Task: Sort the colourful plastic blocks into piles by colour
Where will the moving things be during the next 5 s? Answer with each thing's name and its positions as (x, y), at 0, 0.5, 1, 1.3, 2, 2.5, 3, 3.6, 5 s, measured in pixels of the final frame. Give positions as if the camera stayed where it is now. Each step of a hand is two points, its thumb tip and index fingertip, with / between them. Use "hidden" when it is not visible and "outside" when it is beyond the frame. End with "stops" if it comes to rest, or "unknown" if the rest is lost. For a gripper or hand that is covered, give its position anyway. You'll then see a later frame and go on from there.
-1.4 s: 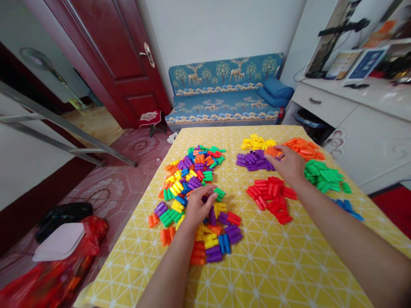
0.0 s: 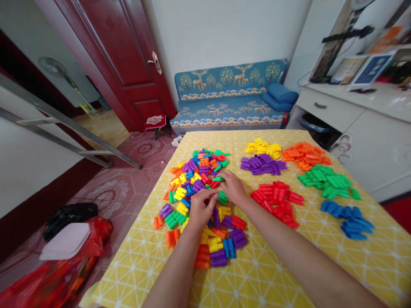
green plastic block: (222, 198) (222, 195) (224, 197) (227, 199) (232, 186) (279, 171) (325, 181) hidden hidden
green plastic block: (218, 179) (218, 186) (218, 194) (219, 199) (217, 191) (216, 191) (217, 190) (221, 192) (296, 170)
left hand: (217, 195)/(220, 192) (215, 194)/(219, 191) (219, 199)/(223, 190) (222, 201)/(224, 188) (216, 195)/(217, 185) (215, 195)/(216, 186) (215, 195)/(217, 186) (219, 197)/(217, 183) (214, 193)/(217, 189)
right hand: (223, 183)/(215, 178) (222, 200)/(218, 190) (223, 202)/(220, 192) (224, 203)/(223, 196) (229, 189)/(228, 182) (278, 172)/(278, 168) (316, 179)/(317, 175) (221, 197)/(218, 187) (234, 260)/(231, 215)

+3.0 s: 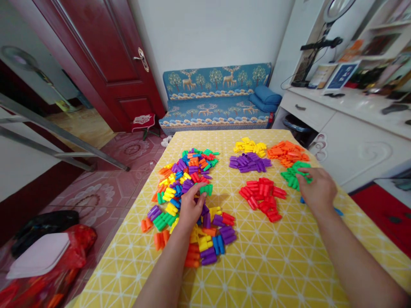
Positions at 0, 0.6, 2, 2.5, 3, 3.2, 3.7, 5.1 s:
green plastic block: (206, 189) (211, 191) (280, 167) (280, 167) (280, 167) (280, 167) (280, 167) hidden
left hand: (205, 194)/(206, 185) (208, 195)/(207, 182) (204, 191)/(206, 188) (215, 176)/(218, 173) (215, 160)/(218, 159) (219, 159)/(219, 148) (216, 164)/(220, 161) unknown
right hand: (296, 174)/(297, 170) (211, 195)/(207, 186) (224, 256)/(221, 212) (204, 198)/(200, 186) (221, 181)/(218, 179) (219, 181)/(216, 179) (220, 181)/(217, 179) (223, 182)/(219, 180)

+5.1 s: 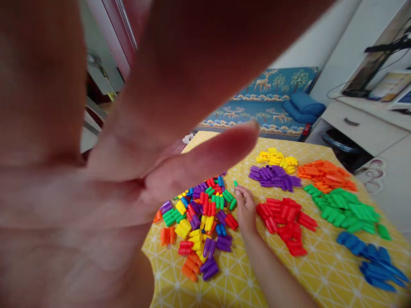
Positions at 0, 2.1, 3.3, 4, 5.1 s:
green plastic block: (236, 184) (236, 185) (294, 187) hidden hidden
right hand: (239, 193)/(236, 190) (231, 197)/(234, 184) (292, 189)/(294, 184) (273, 195)/(270, 183) (223, 199)/(221, 194)

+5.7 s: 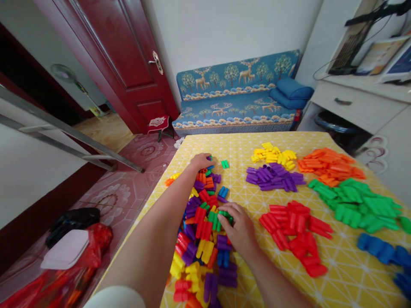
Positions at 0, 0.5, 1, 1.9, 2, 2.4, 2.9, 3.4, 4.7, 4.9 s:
green plastic block: hidden hidden hidden (222, 217) (222, 218) (232, 206) (283, 198) (363, 199) hidden hidden
left hand: (216, 163)/(212, 156) (219, 189)/(224, 187) (224, 175)/(230, 162) (217, 231)/(225, 230) (218, 230)/(226, 228) (216, 229)/(221, 224) (214, 227)/(218, 223) (214, 226)/(218, 223) (213, 229)/(219, 218) (213, 229)/(219, 223)
right hand: (221, 215)/(219, 211) (231, 207)/(228, 204) (232, 206)/(230, 204) (223, 216)/(219, 209) (222, 218)/(219, 213) (235, 207)/(236, 199) (290, 207)/(292, 197) (361, 201)/(359, 200) (222, 235)/(219, 224) (224, 236)/(222, 231)

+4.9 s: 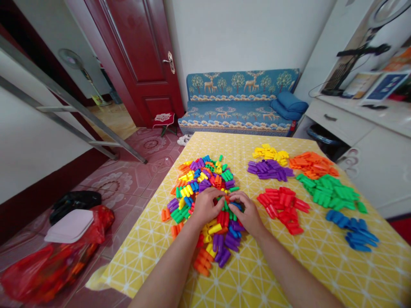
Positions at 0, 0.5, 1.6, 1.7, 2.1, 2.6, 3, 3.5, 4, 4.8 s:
blue plastic block: hidden (241, 209) (241, 203) (239, 203) (243, 204) (249, 210) (246, 213) (334, 222) hidden hidden
orange plastic block: hidden (233, 204) (224, 192) hidden hidden hidden hidden hidden hidden (235, 197)
left hand: (223, 199)/(228, 195) (225, 197)/(228, 194) (222, 195)/(225, 190) (217, 193)/(221, 181) (217, 193)/(223, 187) (217, 194)/(223, 190) (218, 194)/(223, 191) (218, 194)/(224, 191) (218, 194)/(224, 192) (221, 196)/(226, 193)
right hand: (232, 203)/(230, 201) (235, 206)/(230, 202) (235, 206)/(236, 196) (233, 208)/(235, 193) (238, 204)/(237, 195) (244, 203)/(242, 197) (247, 218)/(242, 205) (341, 220)/(340, 219) (335, 220)/(329, 214) (232, 200)/(230, 193)

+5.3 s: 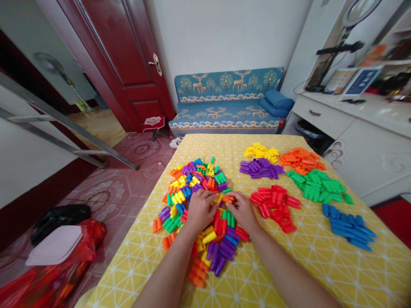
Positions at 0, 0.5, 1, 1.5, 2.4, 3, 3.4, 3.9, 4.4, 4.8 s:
orange plastic block: (227, 198) (229, 202) (231, 204) (229, 196) (228, 195) (301, 160) hidden hidden hidden hidden
yellow plastic block: (218, 199) (219, 202) (224, 207) (221, 201) (217, 198) (217, 200) (217, 200) (218, 199) hidden hidden
small green plastic peg block: (227, 191) (227, 191) (227, 191) (227, 191) (227, 191) (227, 191) (227, 191) (227, 191) (218, 184) (219, 197)
right hand: (229, 203)/(226, 197) (227, 204)/(228, 202) (229, 208)/(223, 202) (231, 199)/(231, 191) (232, 199)/(230, 194) (301, 151)/(302, 154) unknown

